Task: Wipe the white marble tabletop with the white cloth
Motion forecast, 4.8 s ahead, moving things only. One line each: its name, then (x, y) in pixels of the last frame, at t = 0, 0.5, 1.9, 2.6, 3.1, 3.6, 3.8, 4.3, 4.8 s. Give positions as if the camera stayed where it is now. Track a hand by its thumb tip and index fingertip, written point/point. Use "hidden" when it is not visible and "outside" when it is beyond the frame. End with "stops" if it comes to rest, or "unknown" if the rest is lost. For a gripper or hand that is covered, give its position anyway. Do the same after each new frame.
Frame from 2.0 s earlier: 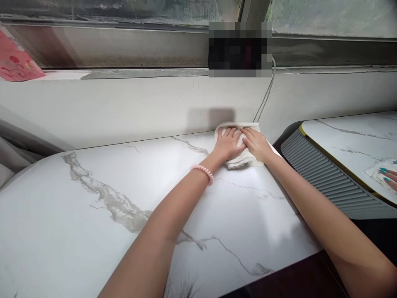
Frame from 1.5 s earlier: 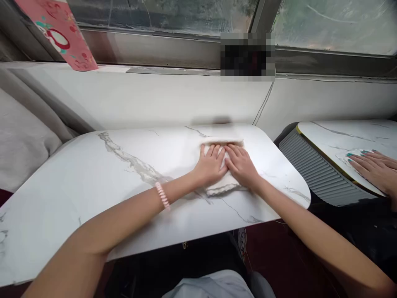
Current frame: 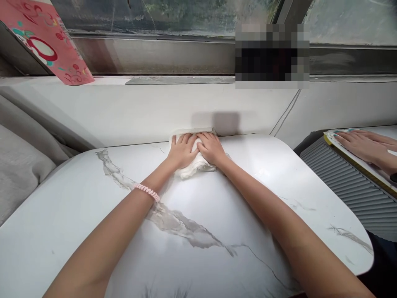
white cloth: (195, 152) (191, 171) (151, 164) (151, 161) (122, 237) outside (33, 255) (88, 172) (91, 169)
left hand: (198, 145)/(199, 137) (196, 167)/(193, 152) (150, 161)/(156, 148) (146, 159)/(153, 147) (119, 236)/(131, 204) outside/(54, 248) (40, 249)/(60, 212) (87, 169)/(96, 156) (89, 167)/(98, 154)
right hand: (199, 142)/(194, 137) (197, 162)/(192, 150) (150, 157)/(142, 147) (146, 155)/(145, 145) (115, 237)/(114, 210) outside/(8, 274) (19, 255)/(24, 224) (79, 166)/(78, 155) (83, 164)/(83, 154)

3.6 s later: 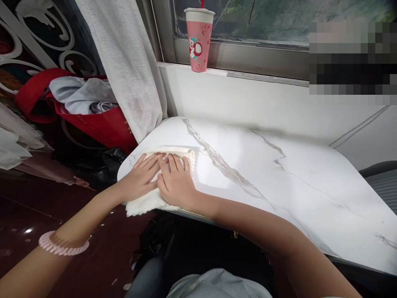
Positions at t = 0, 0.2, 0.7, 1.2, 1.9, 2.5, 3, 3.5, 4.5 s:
white cloth: (161, 178) (159, 157) (178, 128) (180, 127) (152, 172) (199, 138) (201, 127) (199, 155) (229, 144)
left hand: (163, 178)/(170, 158) (162, 156)/(168, 143) (179, 126)/(182, 120) (180, 125)/(183, 119) (152, 170)/(157, 155) (198, 136)/(200, 128) (202, 125)/(203, 120) (201, 153)/(201, 142) (233, 142)/(233, 132)
right hand: (159, 173)/(160, 157) (160, 153)/(160, 140) (179, 122)/(177, 116) (181, 122)/(179, 116) (149, 169)/(151, 153) (201, 133)/(198, 125) (204, 122)/(201, 116) (202, 150)/(198, 141) (235, 140)/(230, 131)

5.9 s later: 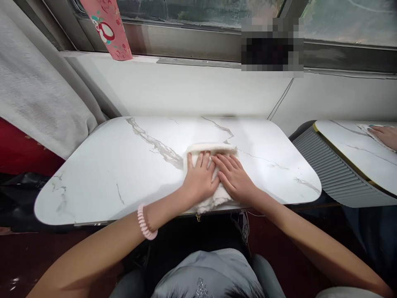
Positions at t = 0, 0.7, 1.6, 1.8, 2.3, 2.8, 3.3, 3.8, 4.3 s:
white cloth: (212, 175) (225, 156) (226, 128) (235, 138) (265, 177) (264, 143) (261, 128) (274, 142) (289, 177)
left hand: (219, 172)/(215, 156) (232, 153)/(227, 141) (231, 124)/(228, 118) (241, 136)/(235, 127) (275, 175)/(265, 160) (270, 140)/(264, 132) (267, 123)/(262, 118) (282, 138)/(275, 130) (304, 177)/(293, 160)
right hand: (218, 172)/(211, 157) (231, 151)/(223, 140) (231, 123)/(225, 118) (241, 134)/(233, 127) (271, 174)/(262, 158) (266, 136)/(258, 130) (264, 120)/(258, 115) (280, 135)/(271, 128) (300, 173)/(289, 159)

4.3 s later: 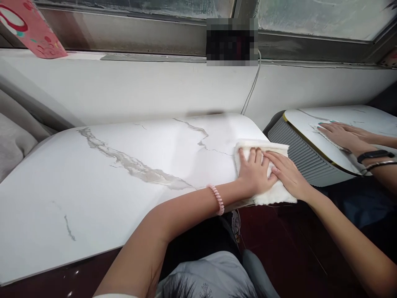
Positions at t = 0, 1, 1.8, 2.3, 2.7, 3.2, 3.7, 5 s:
white cloth: (264, 172) (218, 137) (207, 128) (199, 159) (184, 193) (174, 157) (171, 129) (143, 204)
left hand: (277, 171)/(267, 155) (225, 134)/(220, 126) (211, 123)/(208, 118) (204, 154)/(200, 142) (192, 192)/(190, 170) (176, 155)/(176, 142) (172, 124)/(174, 117) (148, 201)/(149, 178)
right hand: (273, 168)/(262, 154) (221, 130)/(215, 125) (209, 120)/(204, 116) (202, 151)/(195, 142) (188, 190)/(182, 171) (175, 151)/(171, 141) (173, 121)/(170, 114) (143, 201)/(140, 179)

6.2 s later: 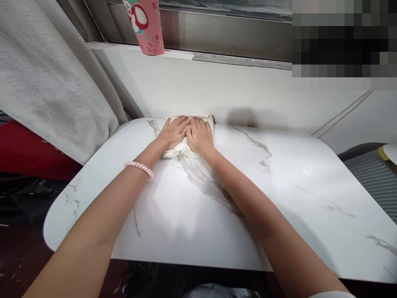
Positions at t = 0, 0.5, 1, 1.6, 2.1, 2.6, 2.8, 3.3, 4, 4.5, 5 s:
white cloth: (188, 137) (187, 132) (171, 163) (133, 217) (146, 162) (152, 132) (151, 128) (131, 145) (103, 232) (156, 151) (175, 133)
left hand: (188, 129)/(192, 121) (188, 124)/(191, 118) (170, 161)/(177, 148) (135, 208)/(146, 181) (144, 155)/(152, 142) (153, 126)/(159, 119) (151, 122)/(158, 116) (130, 138)/(137, 130) (104, 222)/(114, 191) (157, 146)/(160, 134) (175, 126)/(178, 117)
right hand: (187, 128)/(191, 119) (188, 124)/(189, 117) (170, 162)/(176, 147) (125, 210)/(138, 187) (142, 152)/(146, 143) (152, 123)/(154, 118) (149, 119)/(153, 115) (125, 138)/(133, 127) (92, 229)/(104, 192) (156, 144)/(155, 133) (176, 123)/(175, 116)

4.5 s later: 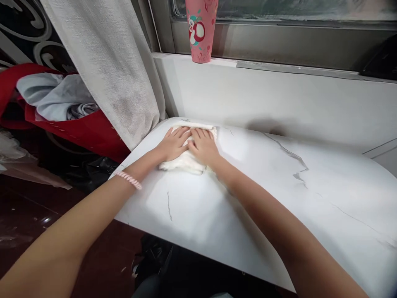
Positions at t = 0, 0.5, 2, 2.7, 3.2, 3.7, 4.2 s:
white cloth: (188, 148) (205, 134) (240, 224) (264, 147) (275, 167) (322, 245) (344, 246)
left hand: (190, 144)/(193, 133) (207, 127)/(210, 120) (241, 214)/(242, 190) (270, 139)/(270, 132) (281, 161)/(278, 150) (331, 237)/(321, 209) (356, 241)/(339, 210)
right hand: (190, 141)/(190, 131) (208, 125)/(208, 118) (246, 219)/(241, 189) (272, 137)/(268, 129) (284, 160)/(277, 147) (339, 241)/(325, 206) (357, 239)/(342, 206)

